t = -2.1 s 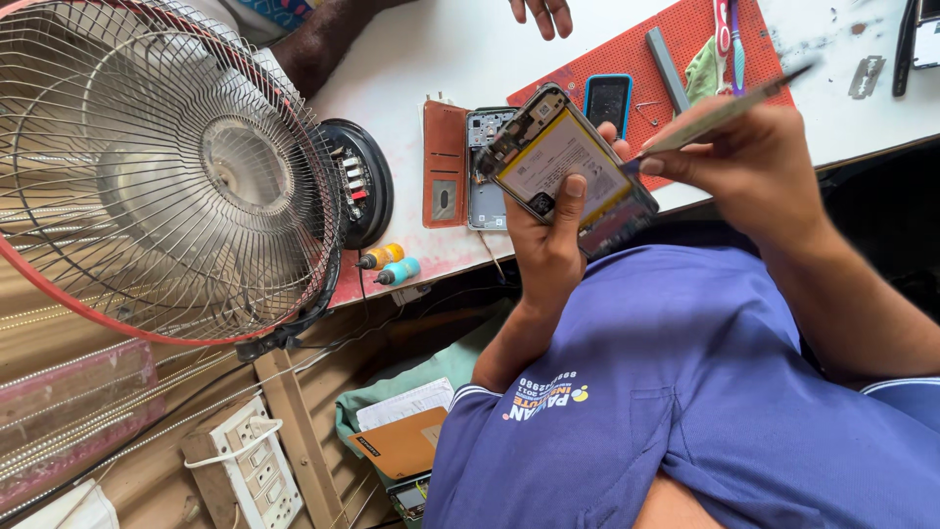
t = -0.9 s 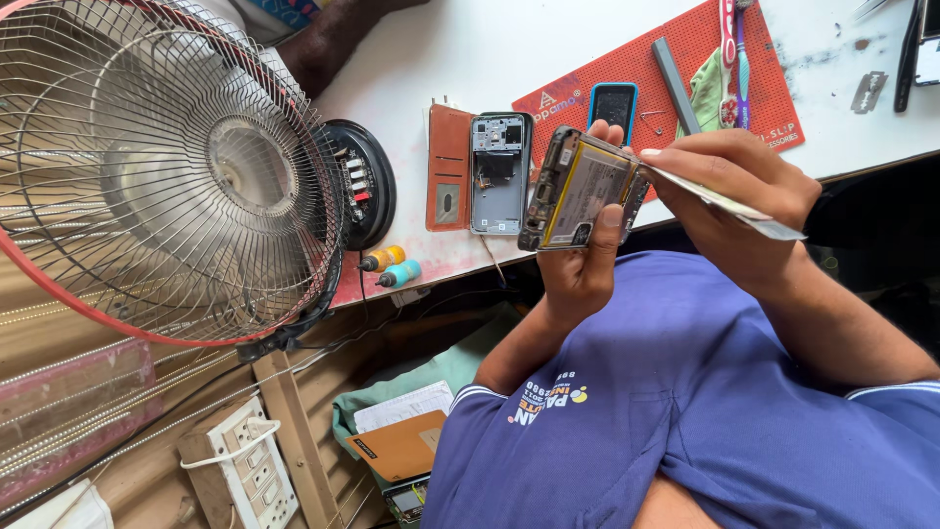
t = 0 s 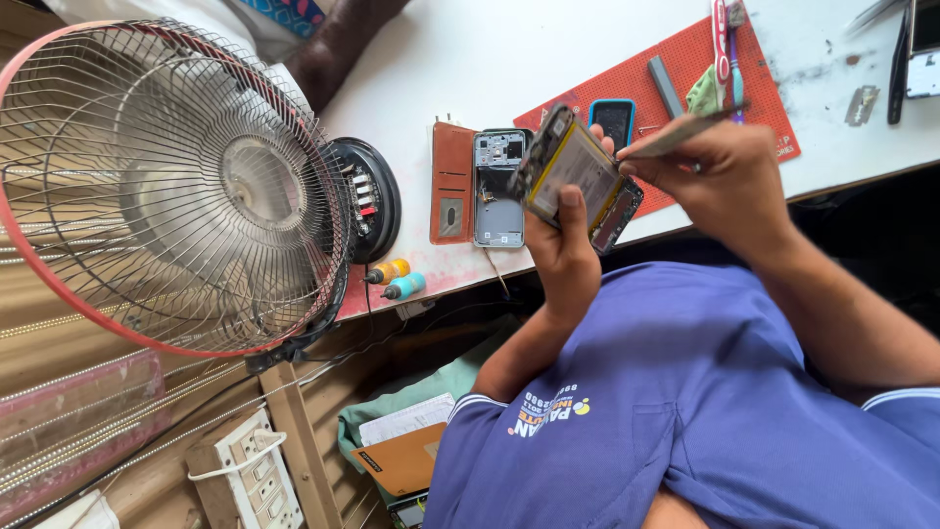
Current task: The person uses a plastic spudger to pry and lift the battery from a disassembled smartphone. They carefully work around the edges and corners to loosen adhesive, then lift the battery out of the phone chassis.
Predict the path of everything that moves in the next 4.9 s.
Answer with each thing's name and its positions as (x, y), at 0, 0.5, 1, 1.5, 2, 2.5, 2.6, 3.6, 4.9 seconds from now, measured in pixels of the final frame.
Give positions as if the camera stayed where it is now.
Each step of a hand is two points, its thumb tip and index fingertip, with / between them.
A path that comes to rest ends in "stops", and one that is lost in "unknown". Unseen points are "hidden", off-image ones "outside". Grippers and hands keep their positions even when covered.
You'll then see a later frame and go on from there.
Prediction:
opened smartphone with yellow-edged battery: (579, 181) (576, 174) (583, 173) (592, 176) (601, 176) (594, 186) (594, 188) (594, 187) (602, 195)
flat metal pry tool: (680, 134) (687, 97) (691, 108) (719, 137) (705, 155) (709, 100) (708, 95) (731, 147) (665, 210)
left hand: (571, 190)/(570, 139) (515, 168)/(573, 122) (512, 152)/(584, 117) (595, 178)/(594, 142) (612, 191)/(608, 166) (552, 190)/(599, 177) (538, 189)/(597, 162) (512, 178)/(585, 128) (549, 234)/(591, 129)
right hand: (629, 165)/(632, 148) (649, 166)/(639, 154) (650, 172)/(644, 151) (649, 148)/(661, 136) (646, 148)/(661, 131) (645, 151)/(648, 144) (653, 149)/(649, 138) (643, 175)/(657, 164) (618, 237)/(625, 218)

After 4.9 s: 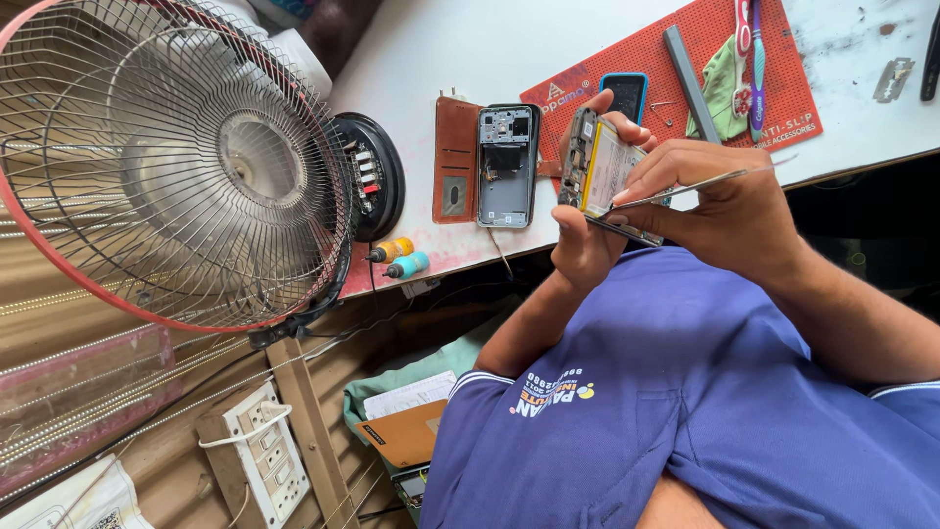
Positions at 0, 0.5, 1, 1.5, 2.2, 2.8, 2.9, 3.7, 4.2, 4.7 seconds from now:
flat metal pry tool: (671, 193) (674, 266) (776, 202) (767, 226) (754, 220) (709, 259) (710, 255) (752, 233) (730, 238) (726, 217)
left hand: (549, 216)/(598, 106) (559, 233)/(556, 111) (535, 246)/(540, 117) (521, 266)/(532, 128) (551, 264)/(530, 136) (558, 247)/(532, 148) (559, 252)/(540, 154) (570, 282)/(537, 147) (591, 283)/(543, 144) (598, 232)/(555, 133)
right hand: (622, 220)/(630, 201) (616, 220)/(630, 207) (655, 208)/(663, 186) (667, 228)/(672, 203) (671, 224)/(668, 203) (667, 215)/(659, 225) (671, 215)/(660, 227) (655, 230)/(657, 211) (648, 238)/(647, 216) (644, 202)/(649, 189)

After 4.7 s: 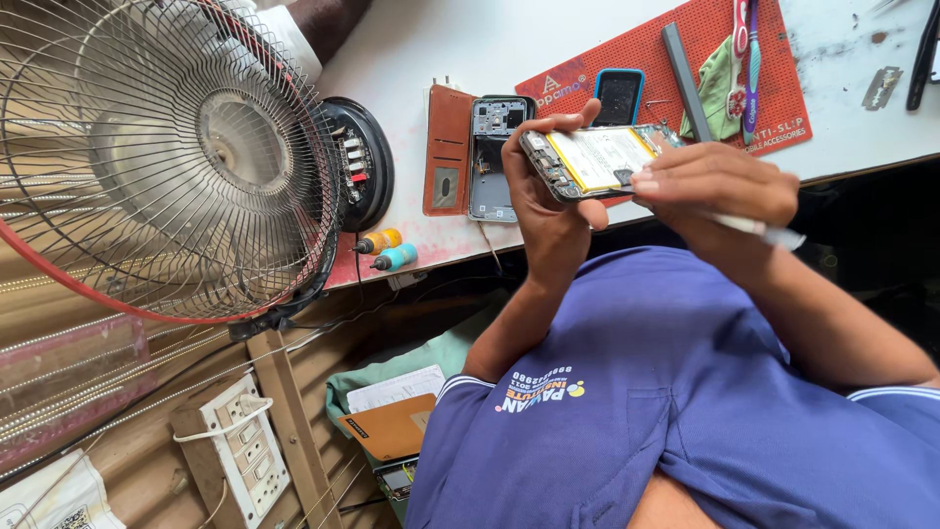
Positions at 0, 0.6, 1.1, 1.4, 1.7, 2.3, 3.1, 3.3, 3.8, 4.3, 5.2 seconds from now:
opened smartphone with yellow-edged battery: (605, 160) (609, 159) (630, 147) (618, 169) (591, 152) (581, 157) (591, 153) (573, 144) (565, 148) (611, 175) (617, 177)
flat metal pry tool: (720, 219) (754, 198) (725, 150) (703, 151) (738, 148) (704, 150) (696, 132) (712, 110) (715, 261) (831, 174) (817, 201)
left hand: (593, 230)/(552, 129) (612, 233)/(538, 135) (671, 240)/(574, 205) (605, 201)/(593, 150) (577, 170)/(569, 133) (578, 184)/(561, 136) (590, 179)/(582, 144) (556, 158)/(549, 121) (571, 172)/(535, 118) (638, 208)/(615, 142) (644, 208)/(622, 141)
right hand: (639, 201)/(646, 188) (681, 194)/(692, 184) (690, 168)/(677, 172) (656, 189)/(647, 184) (675, 160)/(675, 149) (663, 158)/(666, 147) (653, 158)/(658, 141) (724, 128)/(729, 118) (710, 277)/(696, 271) (723, 172)/(754, 148) (711, 167)/(746, 155)

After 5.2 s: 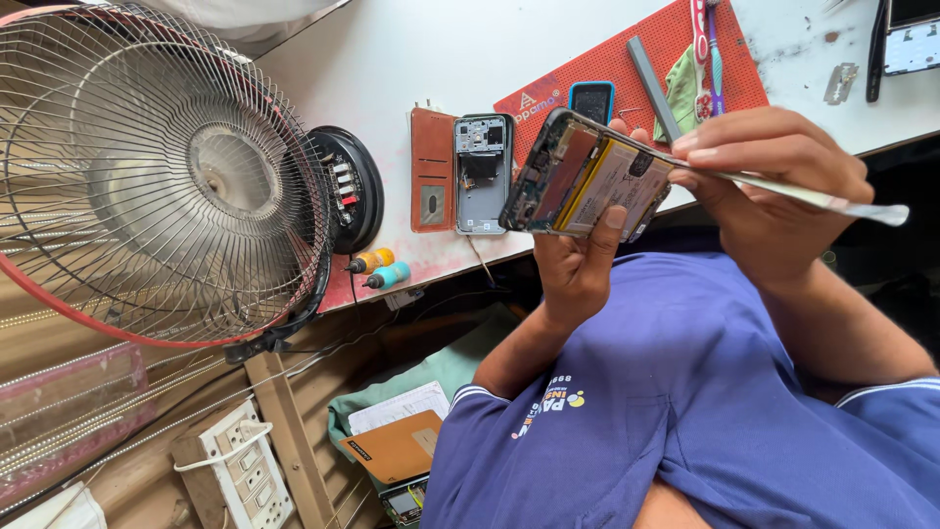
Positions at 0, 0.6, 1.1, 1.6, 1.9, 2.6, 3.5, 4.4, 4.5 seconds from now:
opened smartphone with yellow-edged battery: (590, 179) (595, 188) (589, 181) (581, 177) (576, 164) (583, 172) (578, 167) (586, 175) (586, 175)
flat metal pry tool: (778, 188) (729, 216) (711, 187) (718, 88) (711, 144) (670, 180) (711, 128) (691, 138) (697, 117)
left hand: (620, 207)/(592, 145) (632, 212)/(594, 149) (621, 200)/(590, 142) (549, 213)/(562, 164) (533, 190)/(552, 145) (581, 209)/(576, 166) (536, 178)/(555, 140) (570, 206)/(568, 161) (563, 201)/(567, 160)
right hand: (678, 164)/(708, 150) (643, 175)/(677, 170) (626, 161)/(652, 151) (658, 134)/(667, 124) (641, 146)/(660, 136) (618, 156)/(636, 149) (644, 142)/(659, 138) (629, 147)/(645, 138) (640, 137)/(654, 133)

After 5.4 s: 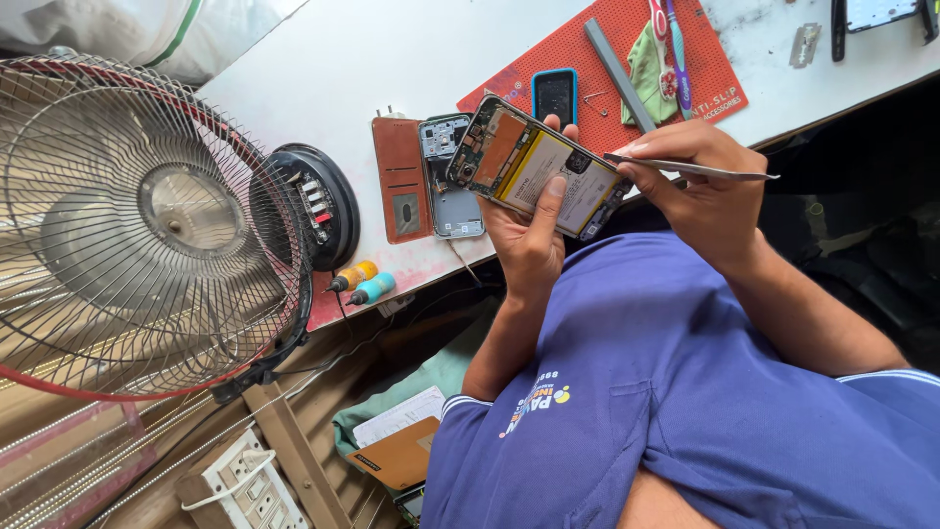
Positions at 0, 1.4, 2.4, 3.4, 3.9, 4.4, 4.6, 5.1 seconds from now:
opened smartphone with yellow-edged battery: (540, 170) (541, 160) (543, 162) (571, 157) (565, 154) (559, 159) stops
flat metal pry tool: (690, 169) (661, 117) (669, 138) (675, 154) (672, 93) (662, 87) (652, 139) (654, 96)
left hand: (560, 181)/(515, 132) (549, 166)/(527, 121) (561, 169)/(537, 127) (588, 177)/(574, 155) (579, 166)/(568, 137) (577, 161)/(565, 130) (581, 156)/(563, 129) (585, 163)/(570, 133)
right hand: (627, 170)/(638, 149) (613, 152)/(620, 136) (686, 138)/(706, 123) (613, 144)/(636, 137) (616, 134)/(630, 122) (619, 141)/(618, 126) (601, 150)/(613, 142) (616, 146)/(606, 133)

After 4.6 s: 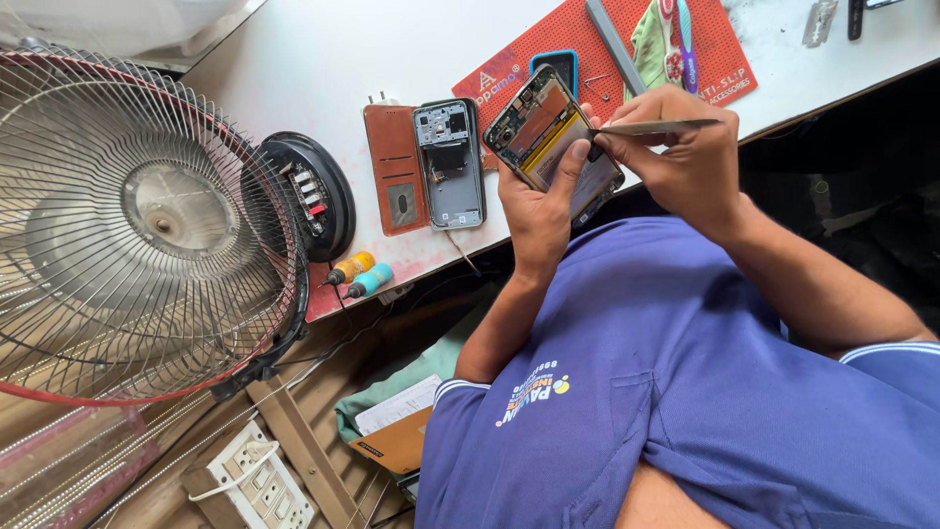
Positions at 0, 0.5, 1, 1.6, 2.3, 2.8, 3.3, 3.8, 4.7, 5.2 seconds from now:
opened smartphone with yellow-edged battery: (554, 144) (556, 152) (555, 155) (542, 149) (524, 143) (530, 144) (531, 144) (534, 139) (533, 148) (527, 142)
flat metal pry tool: (656, 126) (659, 81) (646, 89) (678, 103) (665, 168) (641, 176) (661, 121) (675, 162) (649, 198) (676, 136)
left hand: (582, 145)/(563, 117) (586, 152)/(571, 121) (582, 155)/(565, 127) (546, 151)/(535, 118) (533, 146)/(511, 102) (541, 147)/(529, 111) (534, 145)/(529, 106) (545, 147)/(520, 95) (516, 152)/(526, 115) (496, 139)/(518, 108)
right hand: (603, 138)/(616, 130) (618, 134)/(609, 119) (620, 133)/(606, 125) (632, 129)/(637, 119) (613, 148)/(621, 132) (602, 151)/(610, 140) (611, 144)/(617, 131) (624, 153)/(637, 137) (611, 158)/(621, 155) (614, 148)/(628, 138)

